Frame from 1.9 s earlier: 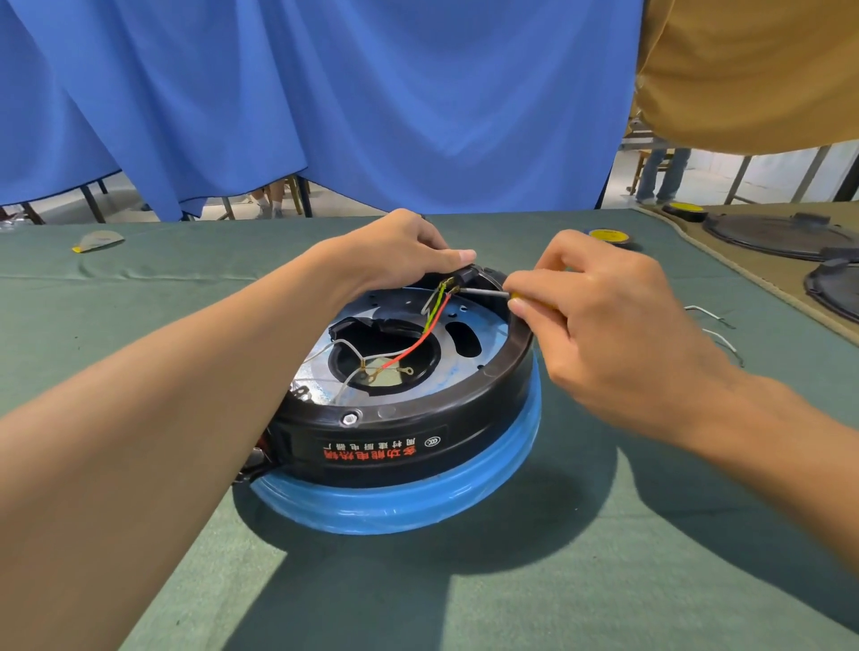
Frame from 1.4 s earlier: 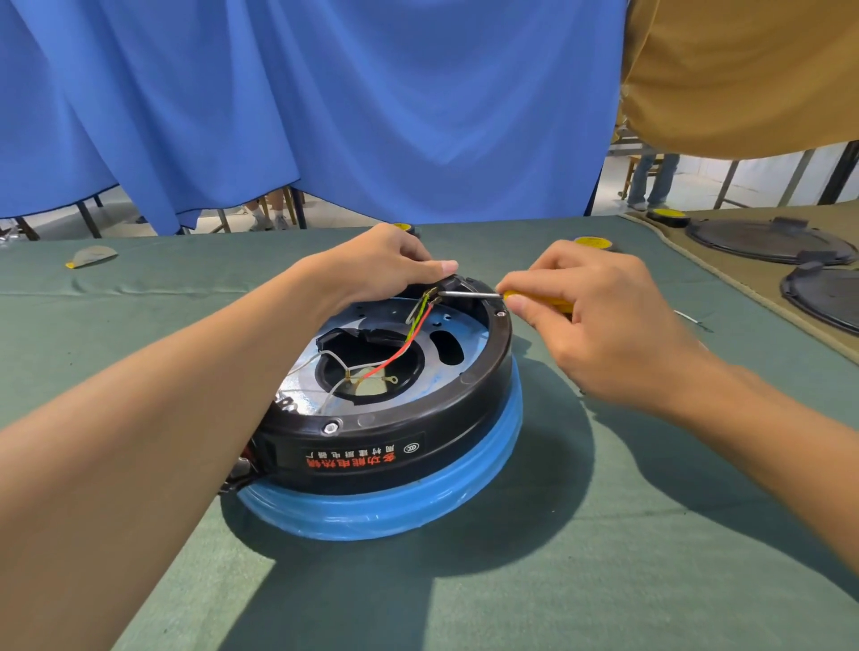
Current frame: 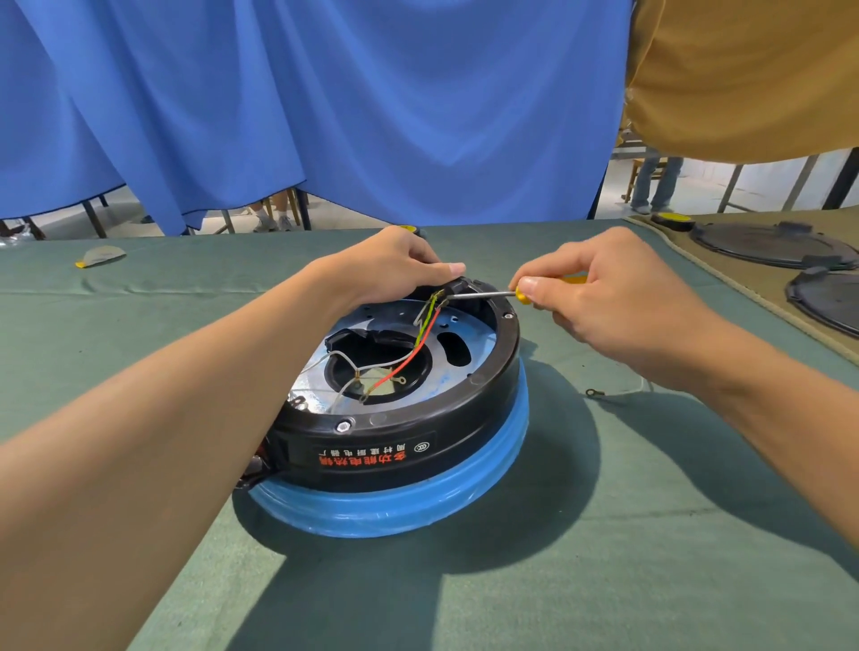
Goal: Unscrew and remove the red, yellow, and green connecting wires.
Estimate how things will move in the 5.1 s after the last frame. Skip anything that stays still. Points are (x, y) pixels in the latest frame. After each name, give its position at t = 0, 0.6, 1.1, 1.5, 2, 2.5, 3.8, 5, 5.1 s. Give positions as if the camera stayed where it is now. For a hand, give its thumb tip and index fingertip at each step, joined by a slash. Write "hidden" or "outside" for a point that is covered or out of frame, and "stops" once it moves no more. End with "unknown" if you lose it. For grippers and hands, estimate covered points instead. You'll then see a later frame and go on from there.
yellow-handled screwdriver: (519, 294) (505, 306) (502, 305) (514, 308) (574, 274) (574, 286) (774, 269) (531, 314) (533, 316)
red wire: (409, 356) (409, 356) (409, 356) (409, 356) (409, 356) (400, 338) (729, 410) stops
left hand: (468, 261)/(444, 285) (467, 262)/(442, 285) (467, 262)/(440, 286) (463, 258)/(434, 289) (407, 291)/(373, 317) (366, 288)/(354, 306) (669, 303)/(637, 316) (475, 272)/(456, 298) (470, 271)/(457, 294)
right hand: (522, 280)/(520, 307) (505, 295)/(505, 319) (504, 291)/(494, 311) (527, 308)/(512, 291) (585, 277)/(577, 260) (583, 290)/(572, 273) (772, 241)/(749, 241) (518, 308)/(510, 317) (524, 306)/(512, 318)

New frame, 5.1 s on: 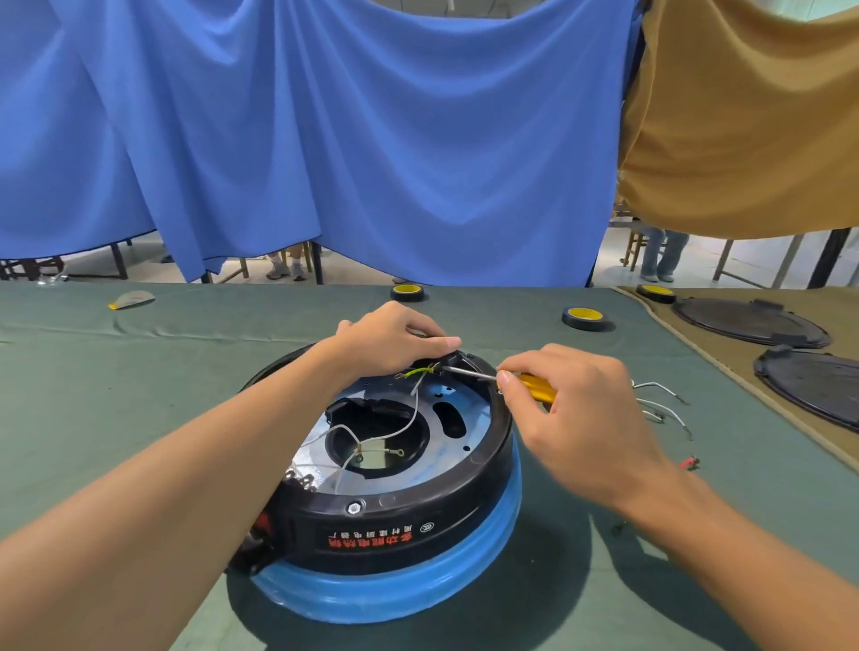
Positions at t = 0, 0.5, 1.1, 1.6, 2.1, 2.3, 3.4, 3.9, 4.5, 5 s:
yellow-handled screwdriver: (514, 381) (496, 382) (503, 380) (511, 365) (508, 380) (506, 381) (514, 370) (507, 373) (544, 371) (547, 371)
yellow-green wire: (419, 370) (419, 370) (419, 370) (419, 370) (419, 370) (419, 370) (419, 370) (419, 370) (419, 370) (395, 456)
left hand: (465, 336)/(452, 355) (462, 333)/(451, 350) (462, 334)/(452, 351) (462, 336)/(454, 352) (461, 334)/(453, 350) (461, 333)/(452, 351) (461, 335)/(453, 349) (463, 335)/(453, 350) (450, 327)/(449, 336) (427, 436)/(386, 427)
right hand: (506, 372)/(497, 382) (497, 377)/(500, 395) (509, 373)/(506, 394) (513, 350)/(512, 379) (510, 362)/(539, 404) (507, 366)/(528, 408) (519, 358)/(510, 380) (512, 356)/(518, 393) (557, 359)/(544, 366) (557, 365)/(548, 363)

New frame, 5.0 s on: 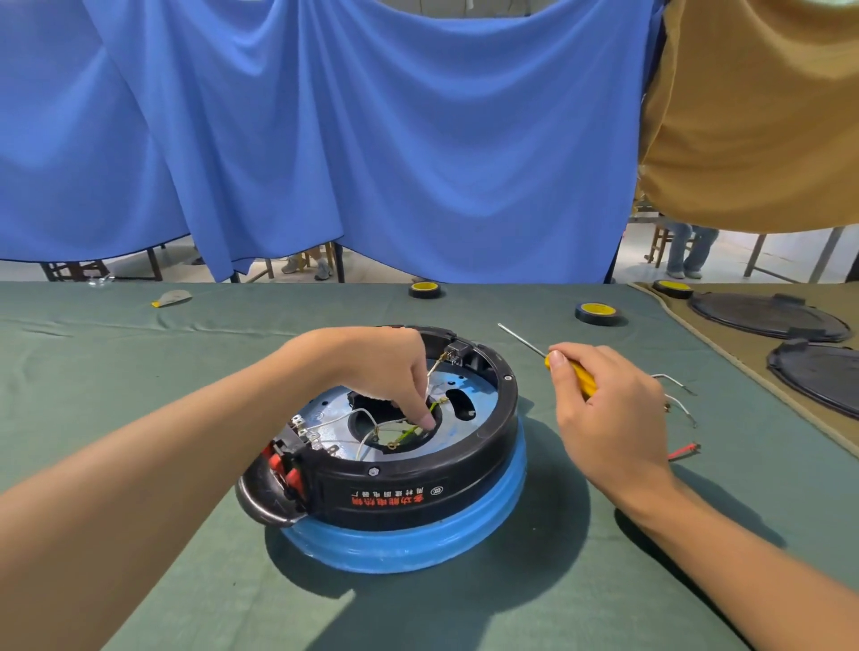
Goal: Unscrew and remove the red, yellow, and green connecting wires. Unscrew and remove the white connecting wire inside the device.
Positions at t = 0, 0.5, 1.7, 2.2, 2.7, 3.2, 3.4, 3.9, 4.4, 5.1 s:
black and blue electric cooker: (389, 446) (389, 446) (389, 446) (389, 446) (390, 452) (398, 442) (407, 422) (418, 419) (413, 400) (413, 400)
yellow-handled screwdriver: (552, 360) (569, 348) (707, 354) (577, 347) (507, 360) (482, 355) (485, 345) (480, 332) (406, 357) (387, 369)
yellow-green wire: (409, 432) (412, 414) (691, 484) stops
left hand: (439, 419)/(402, 409) (439, 403)/(422, 412) (687, 408)/(647, 426) (426, 326)/(434, 323) (427, 329)/(434, 325) (367, 325)/(376, 317) (327, 333)/(327, 329) (338, 344)/(316, 370) (340, 328)/(337, 334) (329, 343)/(346, 323)
right hand: (561, 353)/(552, 352) (579, 340)/(567, 341) (722, 345)/(701, 352) (582, 334)/(568, 343) (501, 355)/(495, 356) (482, 349)/(471, 350) (486, 338)/(475, 340) (478, 322)/(471, 324) (392, 345)/(390, 354) (374, 356)/(377, 370)

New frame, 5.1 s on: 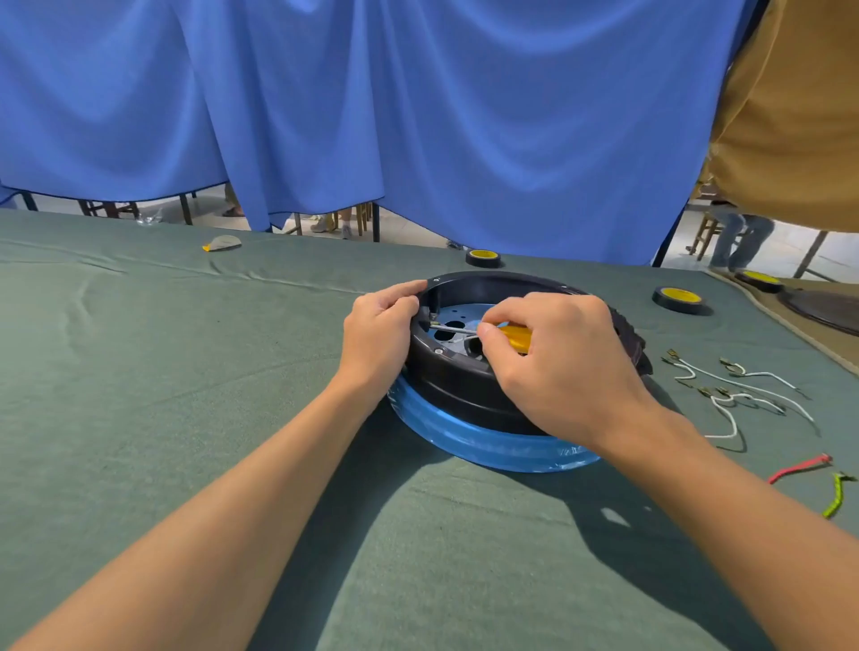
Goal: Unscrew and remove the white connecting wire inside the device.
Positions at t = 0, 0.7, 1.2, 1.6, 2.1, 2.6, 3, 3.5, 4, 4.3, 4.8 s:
branched white wire: hidden hidden hidden hidden hidden hidden hidden (527, 298) (548, 302) stops
right hand: (485, 320)/(478, 336) (488, 320)/(489, 346) (498, 319)/(508, 359) (488, 324)/(509, 364) (502, 323)/(530, 369) (487, 325)/(514, 371) (503, 326)/(533, 373) (506, 317)/(535, 366) (508, 333)/(536, 376) (509, 317)/(520, 361) (505, 332)/(531, 370)

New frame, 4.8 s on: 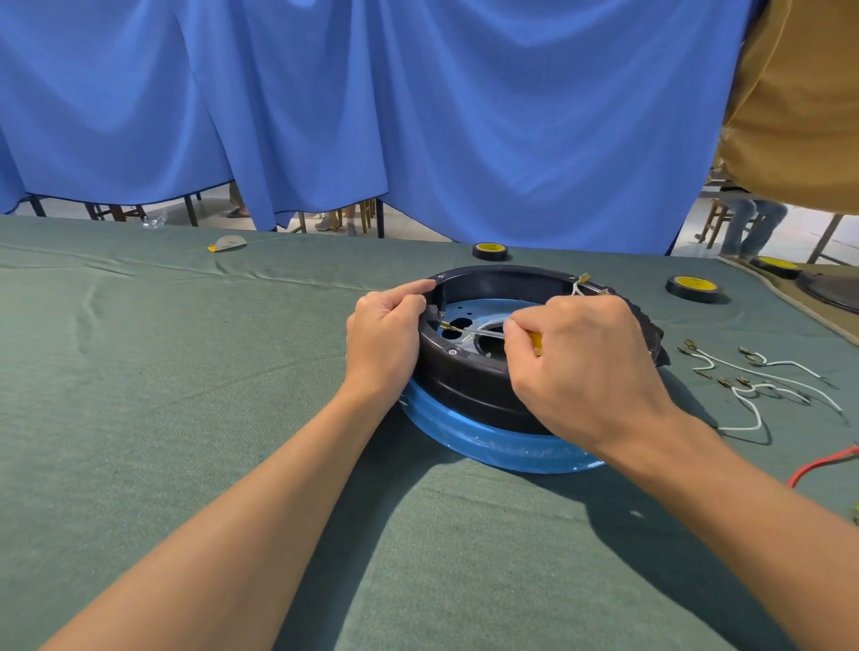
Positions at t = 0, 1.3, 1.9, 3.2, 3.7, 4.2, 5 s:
yellow-handled screwdriver: (519, 340) (516, 335) (528, 333) (541, 311) (577, 284) (669, 250) (793, 230)
branched white wire: (574, 287) (527, 292) (501, 316) (494, 299) (534, 280) (555, 341) (662, 239)
left hand: (413, 298)/(435, 278) (411, 298)/(433, 278) (410, 296)/(433, 278) (411, 299)/(436, 280) (485, 266)/(490, 258) (522, 325)/(526, 310) (611, 242)/(590, 260)
right hand: (518, 325)/(547, 364) (517, 314)/(531, 361) (532, 316)/(556, 363) (539, 281)/(540, 324) (585, 254)/(573, 293) (660, 232)/(653, 265) (788, 225)/(771, 239)

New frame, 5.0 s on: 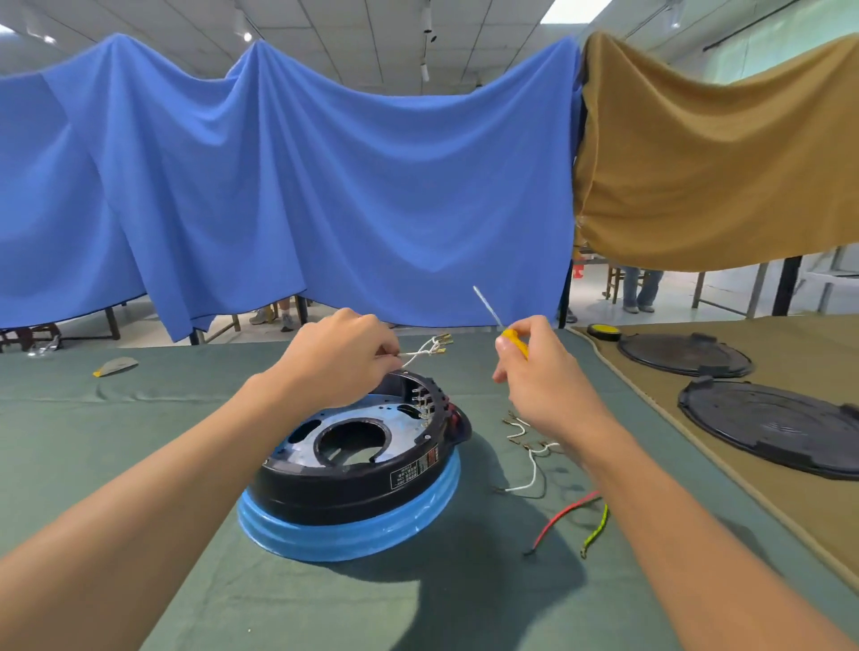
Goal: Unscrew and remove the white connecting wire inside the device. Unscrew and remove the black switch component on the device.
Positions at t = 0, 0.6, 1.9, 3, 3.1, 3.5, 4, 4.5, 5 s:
black and blue electric cooker: (352, 463) (352, 463) (352, 463) (346, 460) (345, 455) (364, 441) (363, 437) (351, 433) (333, 429)
yellow-handled screwdriver: (509, 334) (662, 381) (679, 421) (456, 404) (460, 406) (469, 381) (474, 386) (449, 400) (420, 454)
branched white wire: (417, 352) (601, 395) (629, 456) (616, 465) stops
left hand: (401, 351)/(391, 366) (535, 418)/(537, 425) (511, 436)/(503, 426) (297, 383)/(295, 408) (285, 378)/(283, 407) (280, 402)/(296, 399) (292, 408)/(292, 421) (324, 435)/(320, 438) (367, 425)/(340, 430)
right hand: (502, 333)/(501, 340) (625, 354)/(613, 396) (651, 444)/(653, 448) (406, 415)/(446, 427) (409, 424)/(449, 426) (447, 389)/(470, 402) (435, 393)/(466, 407) (408, 398)/(438, 425) (407, 447)/(411, 459)

